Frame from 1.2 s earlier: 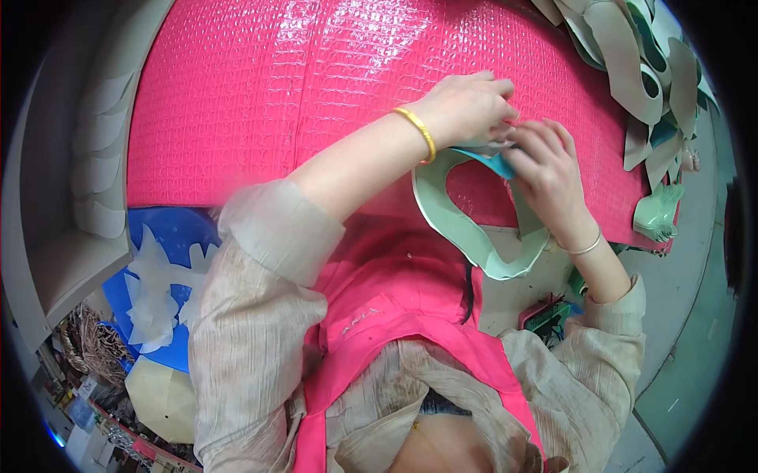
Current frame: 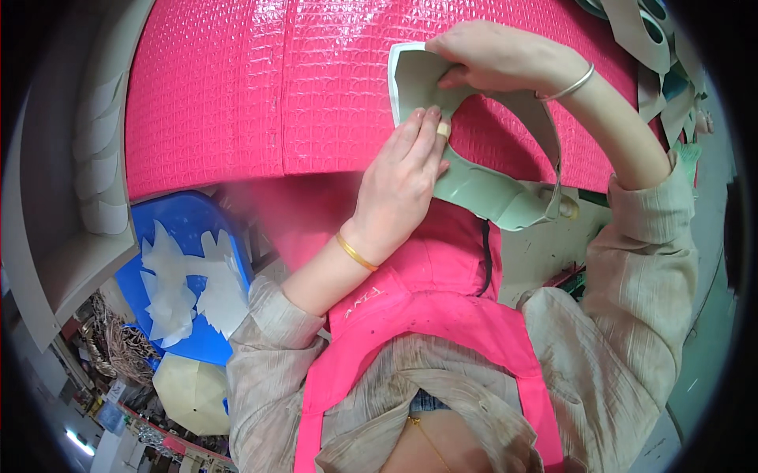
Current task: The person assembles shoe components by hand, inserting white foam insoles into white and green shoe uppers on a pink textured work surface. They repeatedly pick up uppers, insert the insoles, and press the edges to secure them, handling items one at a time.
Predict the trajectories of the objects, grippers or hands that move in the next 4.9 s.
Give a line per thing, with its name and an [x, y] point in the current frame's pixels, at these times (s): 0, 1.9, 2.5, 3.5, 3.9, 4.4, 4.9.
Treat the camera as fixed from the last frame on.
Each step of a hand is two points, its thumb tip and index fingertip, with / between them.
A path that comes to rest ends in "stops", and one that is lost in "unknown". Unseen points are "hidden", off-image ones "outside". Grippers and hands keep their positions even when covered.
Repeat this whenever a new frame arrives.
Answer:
mint green shoe upper: [429, 92] [465, 126] [455, 70] [507, 77] [522, 85] [526, 111] [525, 113]
left hand: [438, 165]/[444, 125] [525, 73]/[513, 59] [471, 137]/[470, 102] [486, 116]/[494, 85] [504, 118]/[513, 90] [494, 120]/[508, 93] [491, 130]/[508, 94]
right hand: [450, 80]/[447, 62] [525, 124]/[514, 104] [484, 65]/[502, 55] [516, 78]/[525, 67] [544, 117]/[544, 69] [542, 157]/[511, 114] [553, 162]/[543, 128]

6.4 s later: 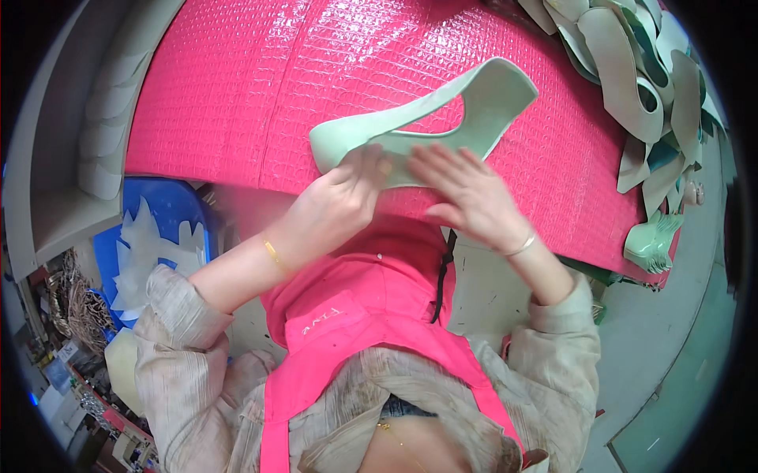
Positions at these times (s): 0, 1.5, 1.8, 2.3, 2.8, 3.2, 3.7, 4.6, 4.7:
mint green shoe upper: [474, 128] [377, 108] [371, 94] [276, 74] [329, 106] [469, 93] [476, 86] [355, 100] [355, 97]
left hand: [360, 193]/[376, 158] [431, 221]/[427, 181] [334, 53]/[360, 50] [248, 50]/[273, 54] [337, 40]/[346, 52] [388, 4]/outside [431, 141]/[422, 145] [336, 166]/[330, 127] [391, 186]/[397, 148]
right hand: [426, 210]/[410, 159] [439, 114]/[417, 100] [486, 78]/[474, 37] [281, 95]/[312, 104] [352, 226]/[362, 213] [494, 81]/[477, 79] [500, 61]/[474, 68] [469, 149]/[444, 111] [460, 162]/[444, 118]

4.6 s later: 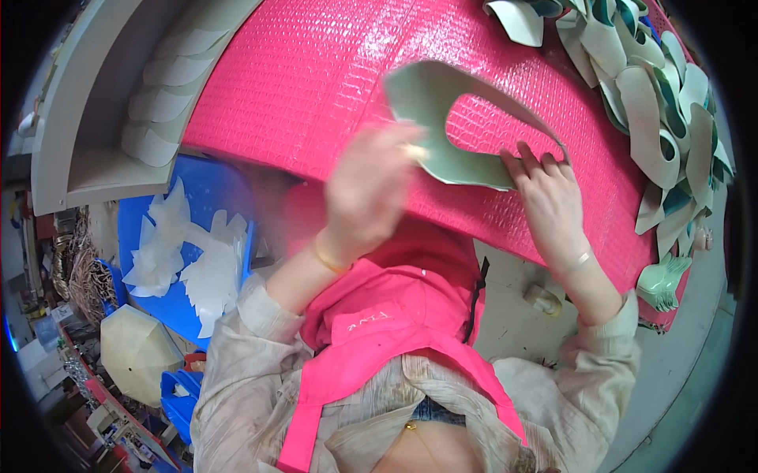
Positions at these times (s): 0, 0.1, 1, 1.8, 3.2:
mint green shoe upper: [436, 124] [437, 121] [690, 222] hidden hidden
left hand: [427, 176]/[430, 142] [459, 204]/[469, 172] [314, 125]/[330, 103] [491, 256]/[507, 243] [140, 258]/[130, 256]
right hand: [525, 182]/[509, 147] [513, 193]/[506, 153] [666, 266]/[664, 266] [682, 255]/[684, 255] [407, 128]/[411, 125]

